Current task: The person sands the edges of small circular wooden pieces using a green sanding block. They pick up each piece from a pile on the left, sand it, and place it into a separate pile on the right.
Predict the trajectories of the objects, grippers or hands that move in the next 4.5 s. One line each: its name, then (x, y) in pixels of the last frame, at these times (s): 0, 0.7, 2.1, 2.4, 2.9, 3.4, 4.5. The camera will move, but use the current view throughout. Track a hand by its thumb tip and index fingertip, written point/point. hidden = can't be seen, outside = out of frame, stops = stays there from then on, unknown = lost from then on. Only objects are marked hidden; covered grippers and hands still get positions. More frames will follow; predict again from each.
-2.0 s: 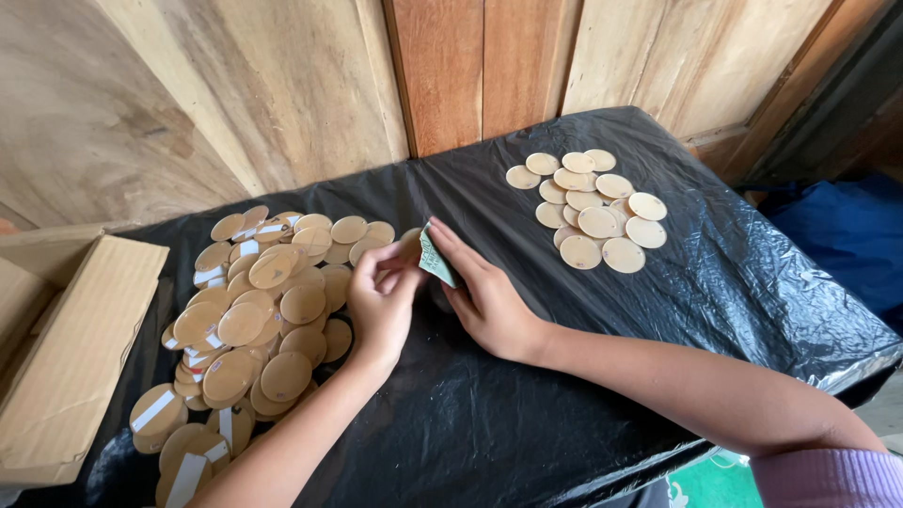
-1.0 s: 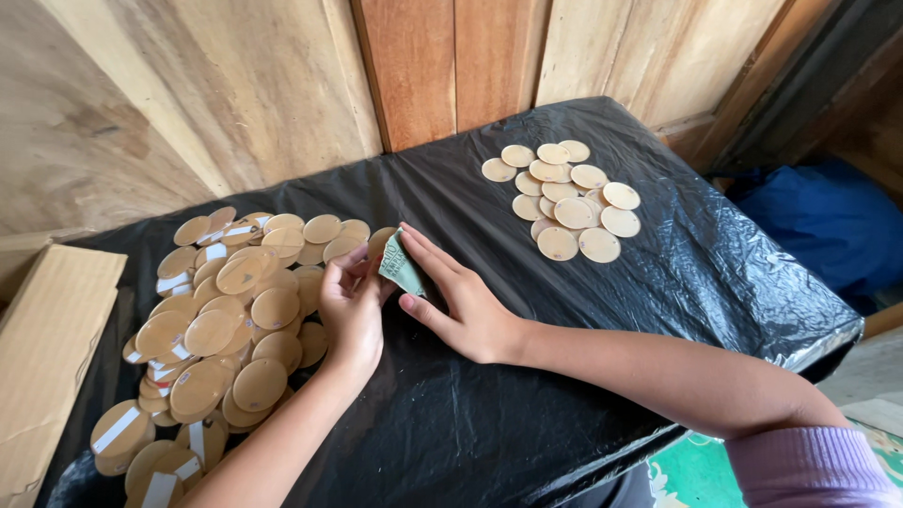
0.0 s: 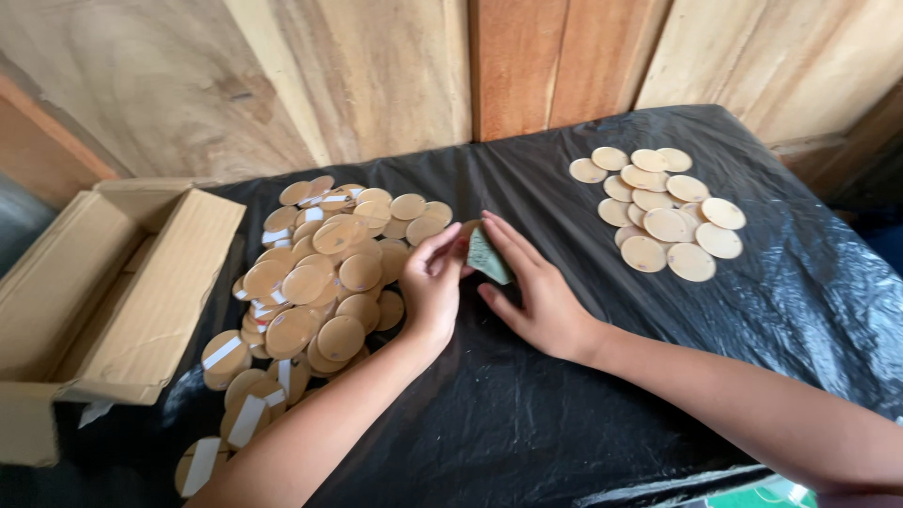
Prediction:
round wooden disc: (470, 240) (464, 240) (477, 267) (476, 247) (473, 248) (467, 252) (465, 240)
left hand: (467, 239)/(459, 223) (459, 235)/(454, 230) (470, 249)/(466, 235) (489, 255)/(467, 234) (483, 247)/(472, 224) (471, 245)/(463, 227) (474, 249)/(470, 233)
right hand: (481, 289)/(482, 220) (511, 282)/(479, 216) (477, 286)/(475, 225) (491, 282)/(487, 216) (496, 290)/(485, 214) stops

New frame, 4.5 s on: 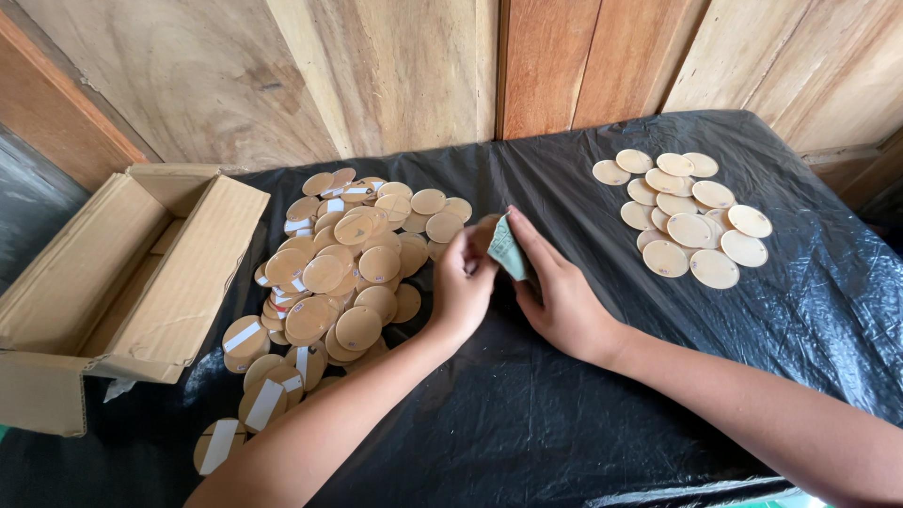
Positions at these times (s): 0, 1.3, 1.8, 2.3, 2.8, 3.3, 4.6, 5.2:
green folded sandpaper: (505, 250) (501, 252) (498, 254) (492, 262) (507, 249) (508, 252) (513, 248) (756, 128)
round wooden disc: (487, 236) (486, 243) (481, 242) (477, 238) (488, 250) (491, 262) (497, 256) (703, 147)
left hand: (496, 245)/(491, 229) (495, 252)/(504, 234) (481, 234)/(484, 228) (470, 230)/(466, 226) (497, 247)/(496, 237) (501, 254)/(477, 235) (487, 241)/(480, 228) (507, 249)/(498, 231)
right hand: (520, 284)/(508, 212) (517, 296)/(508, 213) (507, 304)/(506, 218) (492, 301)/(498, 224) (505, 282)/(512, 213) (498, 286)/(502, 221) (509, 272)/(504, 215) (714, 146)/(767, 131)

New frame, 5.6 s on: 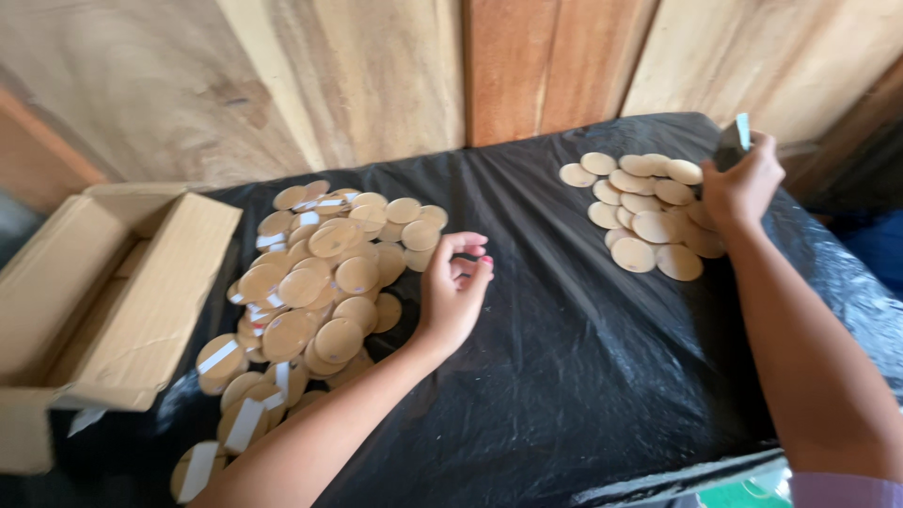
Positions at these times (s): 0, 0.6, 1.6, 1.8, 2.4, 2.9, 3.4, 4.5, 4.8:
green folded sandpaper: (734, 143) (590, 152) (500, 210) (490, 207) (488, 236) (484, 243) (478, 244) (470, 251) (472, 252)
round wooden disc: (420, 234) (420, 234) (420, 226) (453, 222) (469, 249) (466, 254) (466, 255) (460, 266) (461, 266)
left hand: (487, 260)/(482, 244) (397, 238)/(411, 211) (428, 226)/(436, 215) (455, 219)/(439, 204) (471, 240)/(461, 231) (457, 238)/(454, 233) (462, 240)/(458, 241) (456, 248)/(454, 240) (458, 249)/(455, 240)
right hand: (708, 161)/(746, 137) (581, 169)/(591, 157) (501, 208)/(491, 197) (507, 217)/(482, 186) (497, 252)/(471, 209) (504, 264)/(476, 211) (503, 264)/(472, 214) (498, 278)/(462, 229) (496, 280)/(461, 228)

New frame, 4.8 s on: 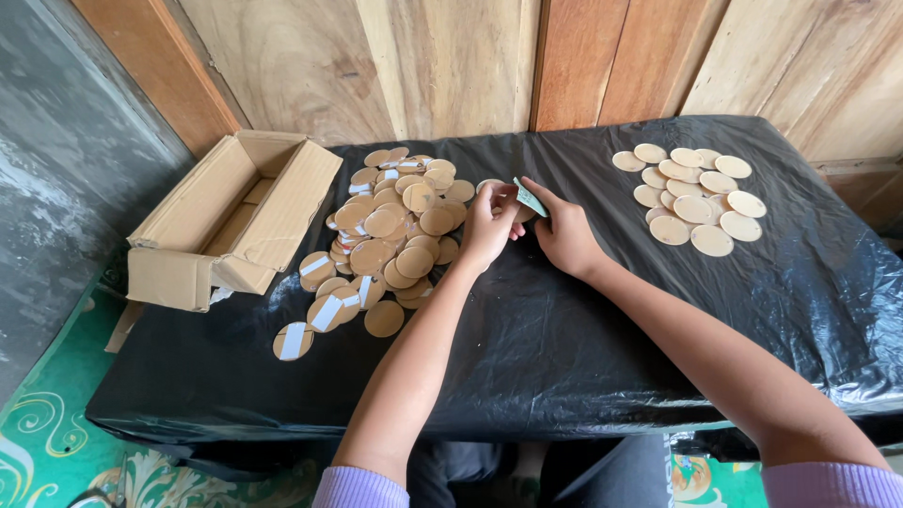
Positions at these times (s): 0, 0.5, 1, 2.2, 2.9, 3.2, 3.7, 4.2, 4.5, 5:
round wooden disc: (519, 210) (510, 200) (510, 194) (510, 191) (510, 193) (501, 190) (498, 191) (515, 203) (519, 195) (513, 204)
left hand: (519, 195)/(517, 191) (513, 200)/(501, 180) (513, 194)/(499, 184) (514, 190)/(498, 181) (519, 193)/(508, 182) (502, 181)/(484, 177) (496, 186)/(487, 178) (517, 193)/(505, 178) (528, 199)/(507, 177) (511, 189)/(505, 180)
right hand: (547, 224)/(523, 178) (544, 218)/(520, 168) (544, 216)/(521, 169) (544, 213)/(519, 160) (545, 209)/(523, 157) (542, 214)/(516, 160) (522, 221)/(515, 159) (517, 211)/(519, 162) (520, 206)/(526, 158) (515, 214)/(516, 161)

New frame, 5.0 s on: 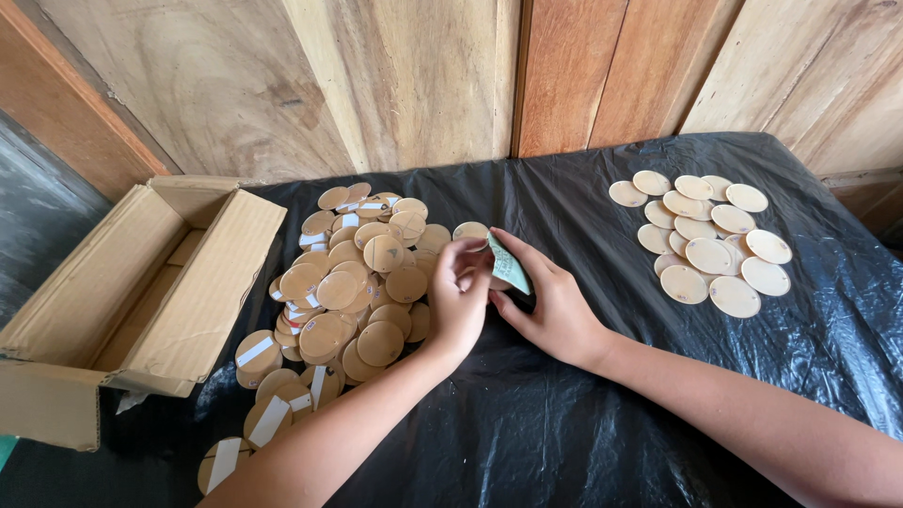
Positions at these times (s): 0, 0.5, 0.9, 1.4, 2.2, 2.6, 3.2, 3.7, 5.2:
round wooden disc: (494, 271) (494, 265) (476, 247) (504, 265) (495, 249) (487, 261) (487, 259) (496, 266) (472, 249)
left hand: (491, 253)/(482, 240) (503, 265)/(479, 238) (476, 248)/(464, 236) (520, 276)/(498, 238) (507, 271)/(486, 247) (497, 258)/(501, 247) (490, 254)/(485, 243) (511, 270)/(494, 243) (476, 262)/(457, 237)
right hand: (497, 296)/(496, 230) (502, 286)/(502, 224) (491, 298)/(496, 229) (501, 284)/(511, 217) (502, 291)/(514, 217) (494, 303)/(508, 223) (495, 296)/(507, 221) (502, 291)/(510, 217) (486, 306)/(494, 228)

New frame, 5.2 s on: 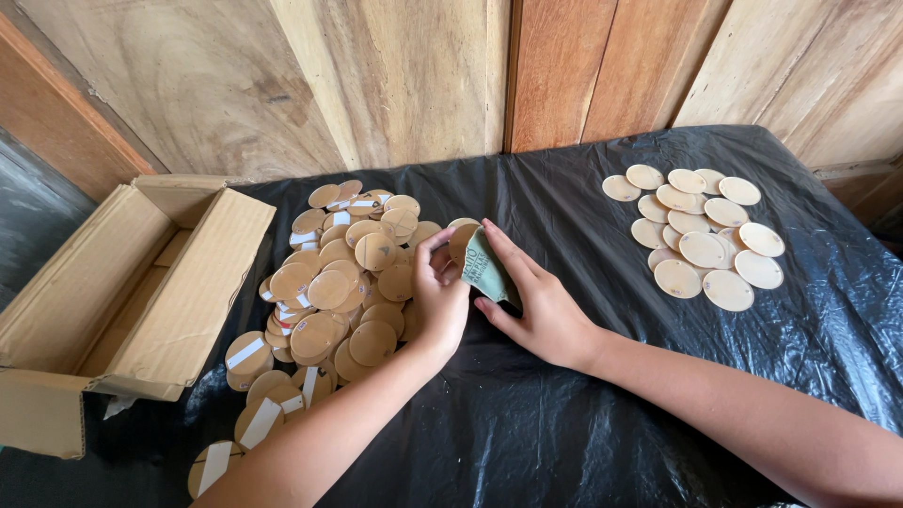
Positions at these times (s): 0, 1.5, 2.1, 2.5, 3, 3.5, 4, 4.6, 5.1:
green folded sandpaper: (485, 268) (504, 252) (501, 258) (500, 259) (520, 240) (511, 254) (618, 172) (654, 170) (554, 245)
round wooden disc: (464, 246) (510, 278) (508, 286) (504, 278) (516, 269) (505, 268) (587, 191) (639, 212) hidden
left hand: (469, 258)/(450, 233) (507, 269)/(505, 251) (509, 264)/(506, 249) (494, 267)/(479, 246) (523, 281)/(501, 242) (506, 264)/(493, 234) (499, 260)/(494, 247) stops
right hand: (479, 303)/(485, 225) (487, 298)/(504, 216) (482, 303)/(496, 218) (488, 298)/(497, 218) (494, 289)/(521, 206) (487, 295)/(493, 214) (589, 188)/(620, 144) (629, 213)/(667, 145) (530, 230)/(533, 226)

